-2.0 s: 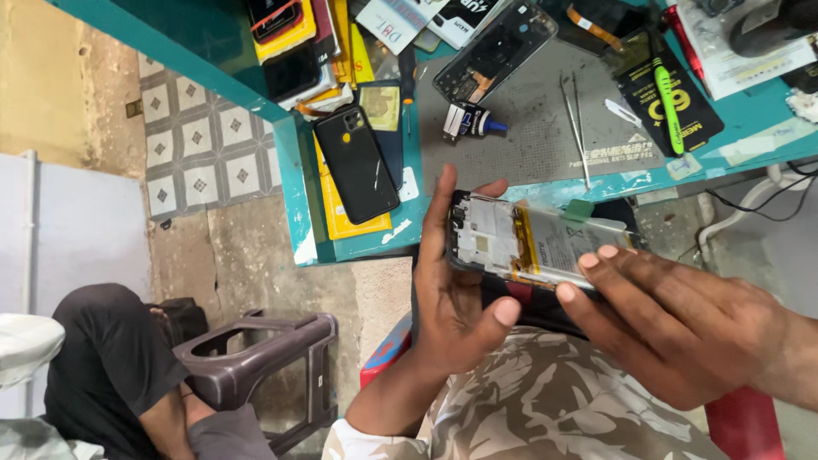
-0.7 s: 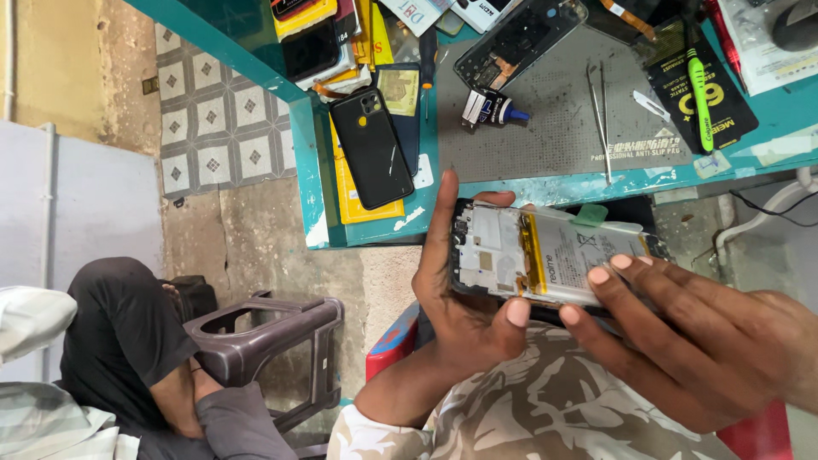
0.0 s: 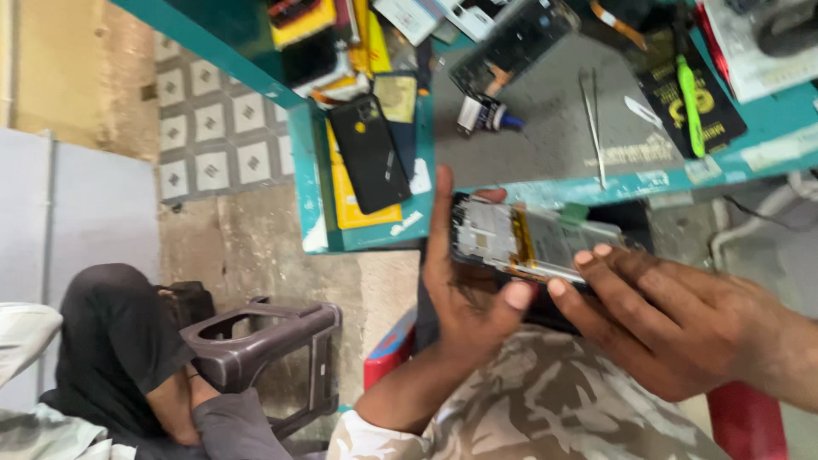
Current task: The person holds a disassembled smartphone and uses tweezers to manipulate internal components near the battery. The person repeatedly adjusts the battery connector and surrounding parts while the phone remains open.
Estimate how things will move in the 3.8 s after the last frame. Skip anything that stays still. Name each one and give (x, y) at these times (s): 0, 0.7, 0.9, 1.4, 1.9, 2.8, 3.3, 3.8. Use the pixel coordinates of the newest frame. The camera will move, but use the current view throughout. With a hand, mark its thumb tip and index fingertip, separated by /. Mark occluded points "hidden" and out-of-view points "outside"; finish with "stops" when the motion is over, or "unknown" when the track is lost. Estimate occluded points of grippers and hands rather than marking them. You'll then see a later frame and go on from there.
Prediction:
disassembled smartphone with exposed white battery: (547, 244) (568, 218) (615, 220) (664, 236) (653, 236) (640, 233) (631, 229) (641, 232)
left hand: (526, 283)/(445, 175) (547, 238)/(469, 165) (605, 234)/(516, 151) (667, 247)/(592, 142) (661, 252)/(584, 142) (627, 236)/(556, 145) (622, 242)/(557, 153) (610, 245)/(581, 166)
right hand: (603, 316)/(569, 282) (612, 267)/(627, 235) (656, 251)/(660, 236) (709, 275)/(704, 252) (701, 276)/(695, 257) (660, 289)/(677, 247) (692, 276)/(662, 243) (709, 290)/(655, 257)

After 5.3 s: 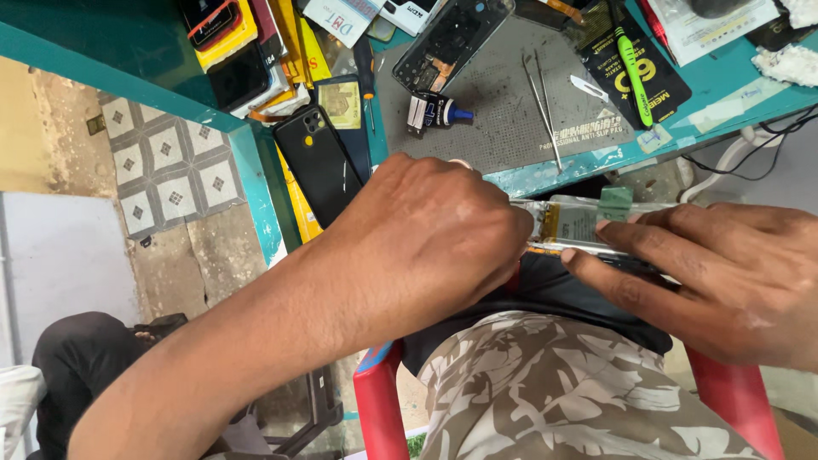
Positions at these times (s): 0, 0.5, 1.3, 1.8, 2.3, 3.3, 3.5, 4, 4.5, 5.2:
disassembled smartphone with exposed white battery: (585, 226) (585, 224) (593, 224) (591, 226) (582, 230) (586, 230) (584, 231) (597, 227) (640, 262) (610, 229)
left hand: (504, 257)/(475, 253) (519, 258)/(491, 251) (537, 275)/(529, 262) (533, 275)/(516, 264) (529, 282)/(520, 265) (530, 271)/(527, 257) (528, 280)/(508, 263) (535, 272)/(524, 257) (593, 364)/(597, 346) (523, 268)/(515, 267)
right hand: (649, 292)/(558, 256) (628, 274)/(567, 259) (642, 296)/(572, 270) (639, 290)/(569, 276) (637, 292)/(565, 275) (624, 293)/(590, 277) (631, 298)/(586, 278) (630, 293)/(597, 274) (669, 321)/(644, 288) (671, 314)/(640, 283)

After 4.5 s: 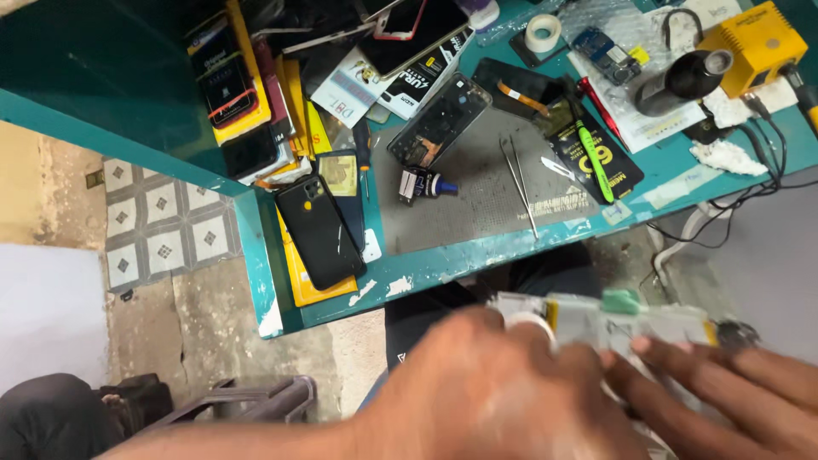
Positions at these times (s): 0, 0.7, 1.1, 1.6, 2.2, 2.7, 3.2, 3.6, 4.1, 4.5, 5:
disassembled smartphone with exposed white battery: (616, 335) (587, 305) (575, 334) (571, 329) (538, 300) (549, 321) (550, 321) (547, 322) (533, 304) (470, 286) (429, 319)
left hand: (577, 435)/(581, 417) (512, 340)/(505, 339) (523, 355)/(520, 345) (521, 332)/(521, 321) (405, 342)/(411, 251) (492, 368)/(479, 285) (496, 370)/(477, 295) (495, 375)/(474, 298) (470, 361)/(477, 290) (479, 325)/(464, 269) (378, 363)/(418, 265)
right hand: (649, 390)/(623, 358) (649, 384)/(619, 354) (610, 380)/(579, 339) (628, 364)/(604, 348) (599, 344)/(567, 310) (602, 372)/(612, 374) (609, 378)/(616, 380) (611, 380)/(616, 383) (567, 328)/(547, 318) (543, 266)/(547, 245) (530, 318)/(519, 288)

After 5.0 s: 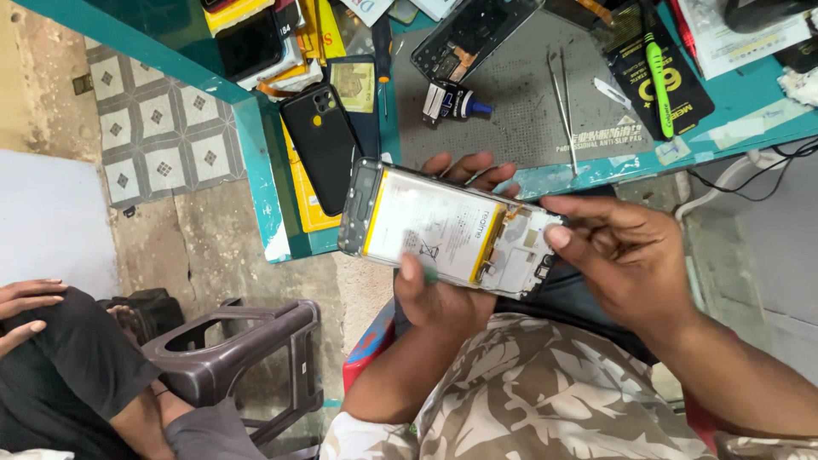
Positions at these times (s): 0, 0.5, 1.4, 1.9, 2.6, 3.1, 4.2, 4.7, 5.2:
disassembled smartphone with exposed white battery: (452, 230) (439, 238) (452, 242) (451, 247) (454, 259) (455, 265) (461, 276) (470, 274) (466, 280)
left hand: (400, 263)/(447, 167) (346, 284)/(464, 205) (394, 287)/(498, 207) (376, 291)/(503, 212) (384, 305)/(496, 216) (388, 312)/(494, 214) (384, 349)/(491, 236) (372, 317)/(497, 234) (387, 342)/(498, 234)
right hand: (560, 238)/(552, 206) (541, 248)/(539, 211) (557, 270)/(550, 266) (552, 305)/(538, 266) (576, 289)/(542, 272) (556, 294)/(536, 268) (553, 308)/(540, 276) (562, 315)/(542, 285) (558, 313)/(540, 282)

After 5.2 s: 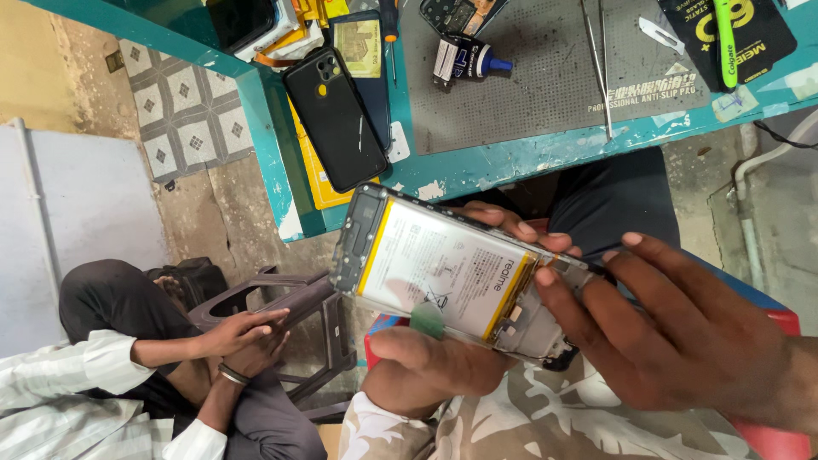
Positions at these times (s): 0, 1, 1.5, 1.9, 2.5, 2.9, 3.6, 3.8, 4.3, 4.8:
disassembled smartphone with exposed white battery: (460, 275) (508, 261) (512, 282) (514, 251) (516, 254) (531, 245) (530, 262) (533, 263) (536, 243) (539, 233)
left hand: (363, 352)/(496, 223) (444, 351)/(538, 216) (477, 385)/(543, 222) (434, 308)/(538, 205) (437, 321)/(551, 220) (417, 267)/(562, 218) (442, 339)/(578, 235) (452, 347)/(581, 229) (411, 262)/(566, 225) (437, 273)/(592, 209)
right hand: (569, 307)/(547, 274) (598, 264)/(628, 204) (597, 254)/(651, 222) (593, 256)/(634, 193) (596, 255)/(665, 205) (604, 268)/(668, 200) (616, 274)/(695, 237) (618, 275)/(698, 240) (628, 279)/(691, 221) (613, 350)/(640, 276)

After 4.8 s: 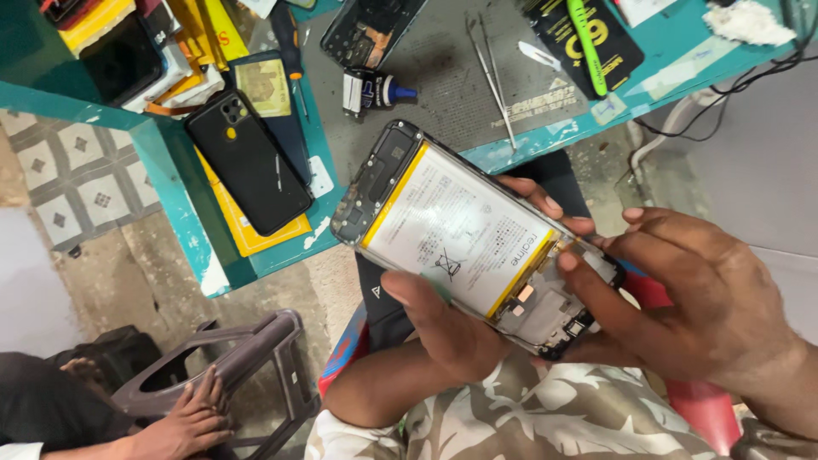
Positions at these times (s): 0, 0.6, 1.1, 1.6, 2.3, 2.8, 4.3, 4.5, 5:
disassembled smartphone with exposed white battery: (473, 238) (466, 252) (486, 249) (497, 256) (436, 264) (428, 264) (396, 262) (394, 262) (399, 267)
left hand: (375, 294)/(517, 207) (409, 353)/(508, 205) (385, 297)/(545, 212) (409, 321)/(565, 223) (296, 248)/(467, 238) (280, 247)/(445, 239) (238, 377)/(462, 211) (262, 395)/(471, 211) (285, 424)/(477, 219)
right hand: (559, 338)/(569, 265) (562, 346)/(571, 275) (576, 353)/(596, 292) (576, 380)/(610, 292) (533, 392)/(565, 302) (537, 388)/(564, 297) (512, 376)/(545, 292) (511, 371)/(536, 280) (518, 356)/(541, 276)

